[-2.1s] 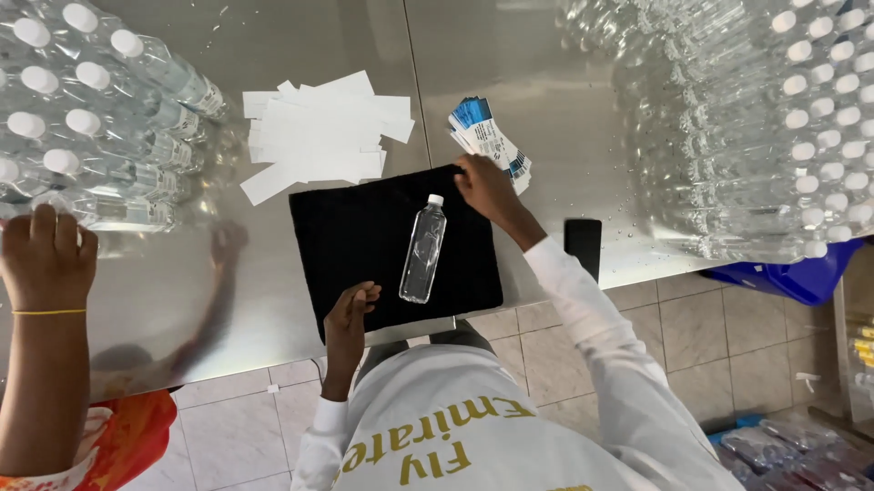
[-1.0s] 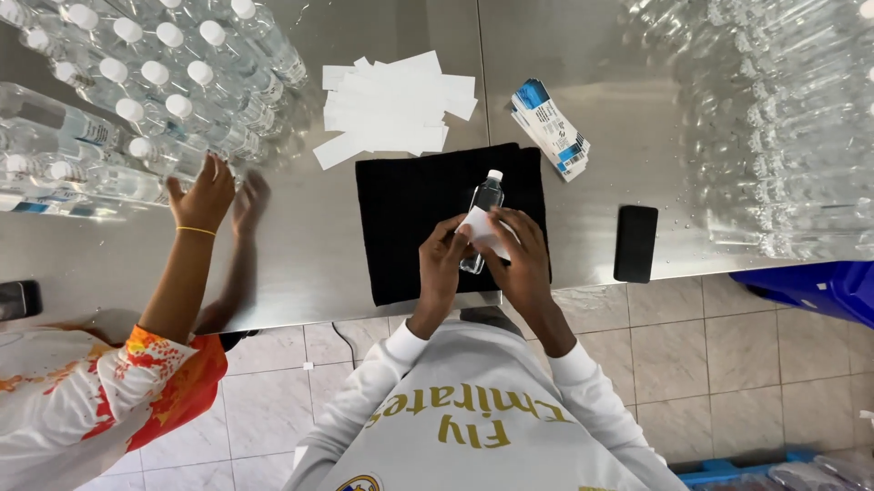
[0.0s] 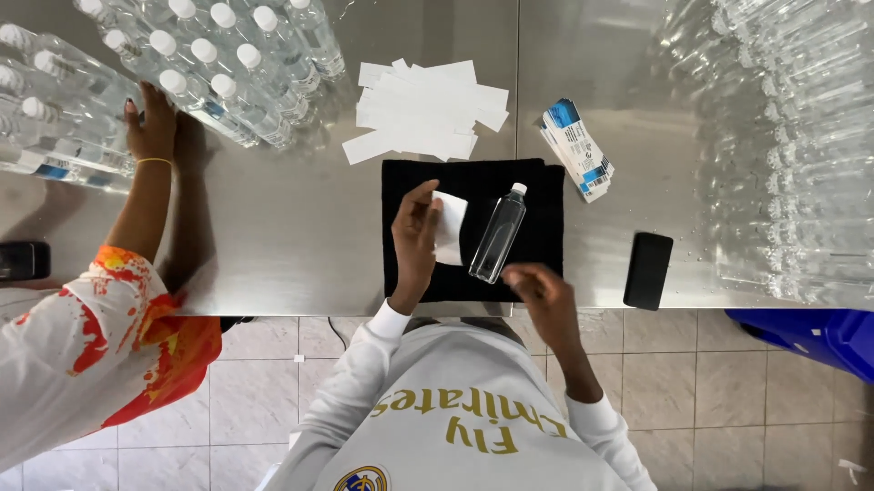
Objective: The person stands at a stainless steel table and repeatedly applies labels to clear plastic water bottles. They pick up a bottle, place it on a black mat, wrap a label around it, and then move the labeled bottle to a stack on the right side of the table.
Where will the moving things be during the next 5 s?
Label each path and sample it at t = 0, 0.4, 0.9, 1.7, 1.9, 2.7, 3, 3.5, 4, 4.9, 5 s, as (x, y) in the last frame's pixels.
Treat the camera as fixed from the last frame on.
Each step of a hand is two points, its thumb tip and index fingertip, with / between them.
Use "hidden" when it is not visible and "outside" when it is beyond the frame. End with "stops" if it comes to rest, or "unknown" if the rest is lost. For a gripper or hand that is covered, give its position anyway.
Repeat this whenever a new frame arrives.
clear plastic water bottle: (498, 235) (498, 235) (498, 235) (498, 235) (498, 235) (499, 220) (484, 216) stops
blue and white bottle label: (448, 228) (487, 236) (491, 260) (547, 201) (558, 218) (467, 234) (467, 239) (491, 250) stops
white label backing strip: hidden hidden (477, 251) (383, 147) stops
left hand: (434, 200)/(435, 186) (457, 228)/(458, 212) (474, 231)/(485, 227) (335, 129)/(323, 130) (408, 170)/(412, 167) (446, 240)/(447, 226) (451, 244)/(454, 235) (472, 251)/(474, 253) (474, 251)/(466, 253) stops
right hand: (508, 279)/(507, 269) (512, 235)/(509, 231) (492, 245)/(496, 239) (586, 218)/(589, 211) (567, 228)/(570, 221) (471, 251)/(518, 235) (471, 254)/(505, 224) (512, 252)/(511, 255) (503, 249)/(506, 253) (484, 256)/(523, 243) (483, 256)/(513, 247)

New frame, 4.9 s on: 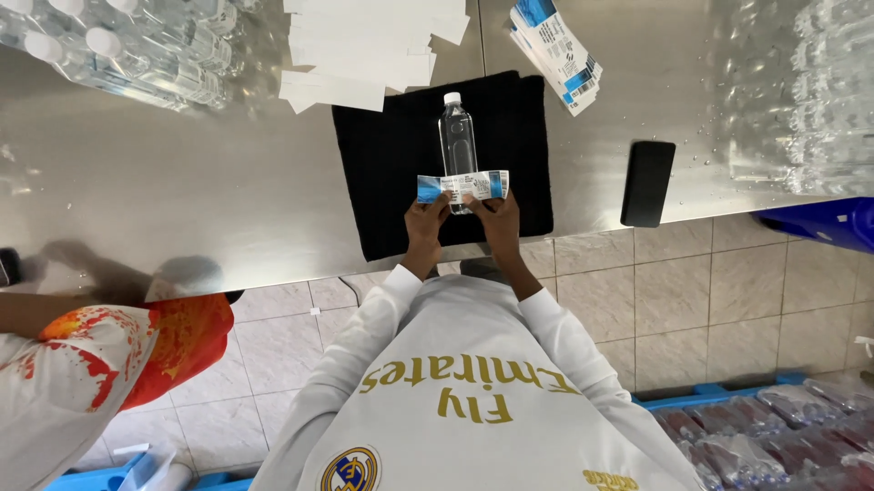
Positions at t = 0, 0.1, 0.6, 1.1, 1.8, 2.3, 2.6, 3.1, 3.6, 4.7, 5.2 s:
clear plastic water bottle: (459, 151) (459, 152) (410, 188) (415, 191) (474, 185) (441, 219) (387, 219) (220, 120) (189, 105) stops
blue and white bottle label: (463, 187) (464, 186) (453, 199) (444, 217) (430, 185) (417, 215) hidden hidden hidden hidden hidden
blue and white bottle label: hidden hidden hidden hidden hidden hidden hidden hidden (561, 47) (517, 160) (467, 171)
left hand: (452, 190)/(444, 193) (454, 189)/(443, 192) (415, 167)/(406, 156) (445, 184)/(417, 160) (472, 210)/(432, 163) (435, 216)/(412, 185) (412, 235)/(391, 198) (268, 122)/(204, 127) (308, 137)/(255, 140) (519, 163)/(513, 157) (473, 168)/(461, 161)
right hand: (461, 195)/(505, 174) (459, 196)/(494, 180) (459, 220)/(509, 176) (433, 209)/(437, 173) (448, 193)/(459, 190) (404, 240)/(430, 190) (376, 252)/(385, 197) (437, 228)/(446, 195) (577, 115)/(580, 86) outside outside

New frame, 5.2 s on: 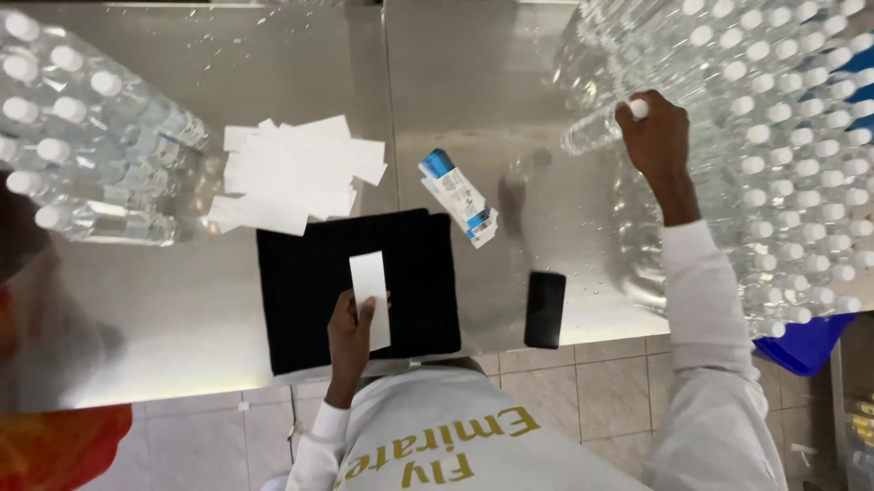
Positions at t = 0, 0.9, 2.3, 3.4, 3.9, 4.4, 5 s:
clear plastic water bottle: (601, 128) (340, 282) (329, 297) stops
blue and white bottle label: (370, 300) (248, 362) (333, 328) (359, 348) (315, 335) (332, 333) (357, 319)
white label backing strip: hidden hidden hidden hidden hidden (301, 353) (315, 313)
left hand: (373, 300)/(368, 289) (244, 355)/(253, 353) (325, 324)/(337, 323) (341, 327)/(346, 317) (305, 307)/(306, 289) (296, 339)/(316, 318) (303, 287)/(337, 281)
right hand: (622, 106)/(630, 104) (334, 275)/(373, 256) (349, 316)/(354, 297) (354, 325)/(361, 319) (372, 345)/(371, 336) (356, 327)/(358, 320) (376, 313)/(375, 304)

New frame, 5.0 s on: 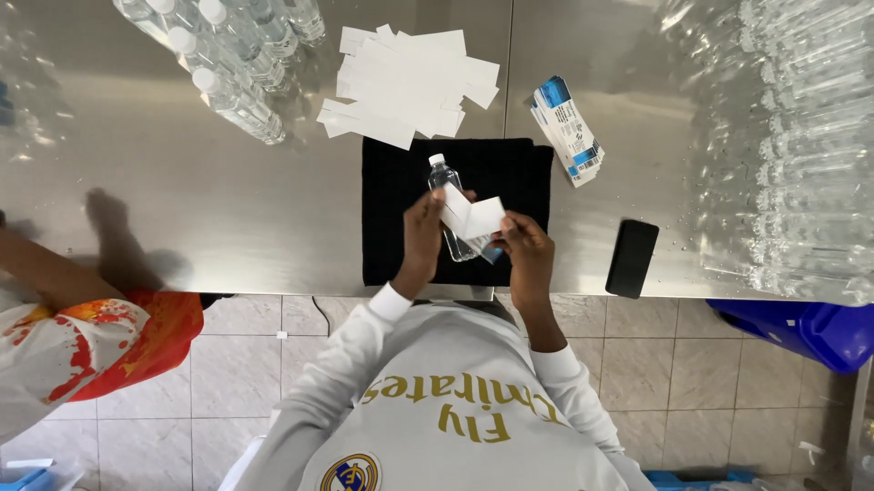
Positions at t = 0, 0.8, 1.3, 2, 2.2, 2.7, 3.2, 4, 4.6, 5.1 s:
clear plastic water bottle: (451, 207) (451, 207) (451, 207) (451, 207) (451, 207) (451, 207) (451, 207) (430, 229) (450, 242) (505, 230)
blue and white bottle label: (483, 226) (453, 210) (460, 216) (462, 238) (461, 238) (461, 239) (460, 236) (468, 233) (473, 270) (456, 214)
white label backing strip: (456, 209) (383, 92) hidden hidden hidden hidden hidden hidden hidden hidden
left hand: (439, 186)/(463, 188) (417, 203)/(453, 210) (443, 225)/(440, 237) (449, 241)/(444, 250) (452, 239)/(445, 247) (449, 243)/(441, 245) (451, 241)/(444, 245) (424, 201)/(401, 198) (476, 220)/(443, 200) (458, 258)/(456, 231)
right hand: (505, 221)/(501, 215) (483, 257)/(465, 251) (545, 228)/(511, 214) (478, 234)/(483, 239) (476, 233)/(481, 236) (477, 234)/(482, 236) (470, 237)/(479, 230) (474, 258)/(498, 223) (458, 287)/(482, 237) (490, 232)/(512, 206)

